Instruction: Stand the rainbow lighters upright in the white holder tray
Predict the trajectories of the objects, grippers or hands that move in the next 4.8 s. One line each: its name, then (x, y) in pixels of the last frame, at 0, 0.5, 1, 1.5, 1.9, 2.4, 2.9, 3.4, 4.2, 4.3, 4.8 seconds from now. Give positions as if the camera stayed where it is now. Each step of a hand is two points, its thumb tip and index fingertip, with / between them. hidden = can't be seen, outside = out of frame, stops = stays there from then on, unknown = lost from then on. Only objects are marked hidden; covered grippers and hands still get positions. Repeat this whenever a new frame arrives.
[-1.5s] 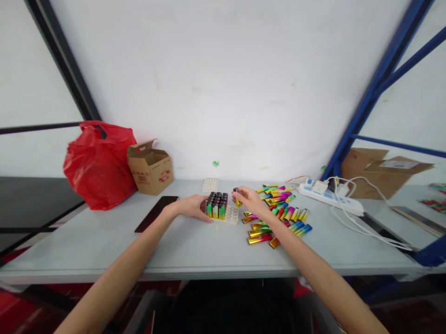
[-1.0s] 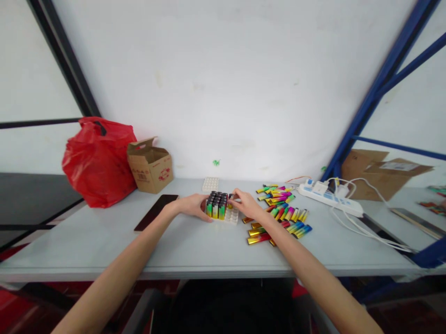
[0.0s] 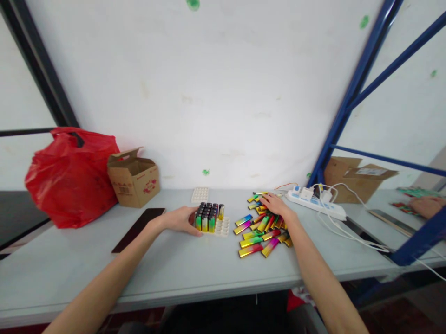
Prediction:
silver and gold lighter: hidden hidden (254, 198) (240, 189) (238, 192) (234, 198) (225, 212) (223, 214) stops
right hand: (261, 199)/(260, 197) (262, 194)/(261, 193) (256, 201)/(254, 201) (239, 188)/(238, 183) (232, 189)/(234, 196) (228, 196)/(237, 205) (223, 213)/(228, 218) (222, 213)/(227, 217) (219, 212)/(227, 216) (224, 218)/(230, 221) (241, 223)/(238, 223)

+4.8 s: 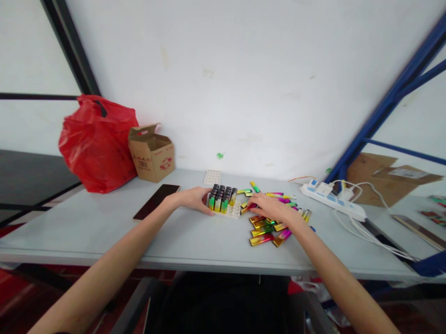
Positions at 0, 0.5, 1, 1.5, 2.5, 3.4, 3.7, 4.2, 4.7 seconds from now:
magenta and gold lighter: (247, 207) (254, 180) (251, 187) (246, 191) (233, 200) stops
green and gold lighter: hidden hidden hidden hidden (256, 187) (262, 179) (267, 176) (255, 184) (239, 199)
right hand: (251, 209)/(249, 209) (252, 173)/(252, 179) (244, 181)/(250, 193) (240, 187)/(241, 196) (257, 183)/(258, 189) (261, 179)/(262, 178) (268, 166)/(265, 171) (248, 180)/(252, 193) (237, 192)/(243, 201)

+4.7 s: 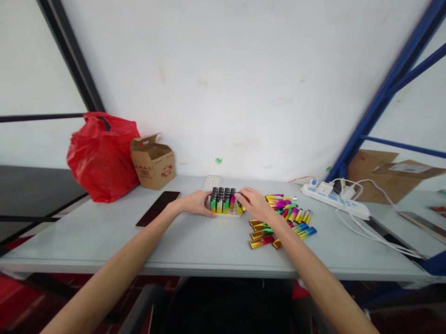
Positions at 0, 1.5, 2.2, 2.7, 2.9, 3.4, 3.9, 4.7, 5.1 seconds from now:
blue and gold lighter: hidden (253, 195) (249, 195) (249, 195) (249, 194) (240, 204) (232, 206) (226, 206) (226, 206)
right hand: (235, 195)/(242, 204) (249, 197)/(246, 193) (246, 186)/(242, 192) (247, 185)/(251, 200) (246, 185)/(248, 199) (237, 198)/(242, 203) (229, 207)/(230, 207) (251, 197)/(247, 191) (250, 190)/(247, 191)

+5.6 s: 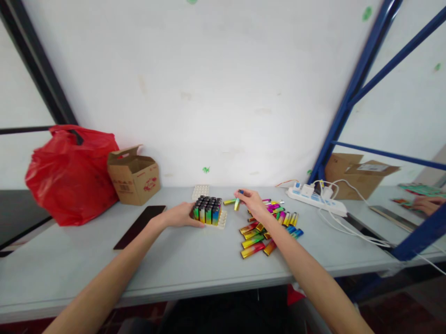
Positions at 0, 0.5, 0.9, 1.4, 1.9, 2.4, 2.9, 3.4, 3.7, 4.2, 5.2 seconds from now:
blue and gold lighter: (238, 199) (239, 197) (235, 201) (230, 203) (227, 207) stops
magenta and gold lighter: hidden hidden hidden hidden hidden hidden (266, 203) (251, 187) (236, 202) (242, 201) (227, 210)
right hand: (234, 193)/(234, 195) (231, 194)/(232, 200) (227, 199)/(228, 203) (227, 200)/(232, 210) (225, 208)/(228, 211) (242, 202)/(239, 202) (267, 209)/(265, 208) (254, 185)/(253, 181) (238, 192)/(235, 193) (234, 200)/(243, 207) (225, 206)/(231, 214)

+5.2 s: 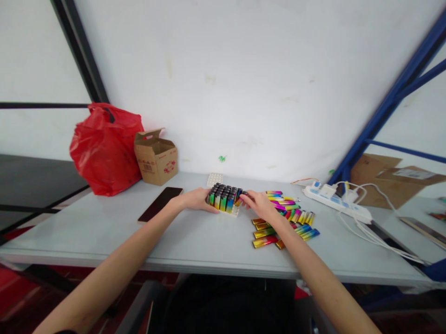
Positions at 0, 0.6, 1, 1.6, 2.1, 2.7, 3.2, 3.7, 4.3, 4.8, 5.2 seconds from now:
green and gold lighter: (247, 192) (247, 192) (248, 194) (256, 186) (259, 187) (247, 195) (240, 201) stops
pile of rainbow lighters: (284, 219) (284, 219) (284, 219) (284, 219) (284, 219) (284, 219) (284, 219) (284, 219) (281, 218) (273, 211) (269, 212)
right hand: (240, 195)/(244, 204) (239, 199)/(243, 205) (249, 197)/(245, 195) (257, 179)/(259, 186) (252, 183)/(258, 195) (245, 190)/(248, 199) (239, 199)/(245, 208) (266, 193)/(265, 199) (305, 235)/(299, 227) (284, 219)/(280, 208) (273, 208)/(272, 196)

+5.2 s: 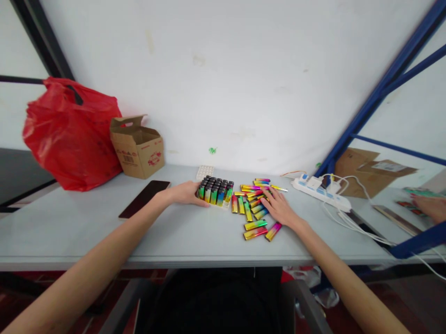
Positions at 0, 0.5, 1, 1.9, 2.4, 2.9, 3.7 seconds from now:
red and gold lighter: (255, 233) (255, 234) (227, 243) (240, 207) (245, 179) (244, 183) (242, 185)
right hand: (262, 200)/(262, 189) (259, 230)/(258, 206) unknown

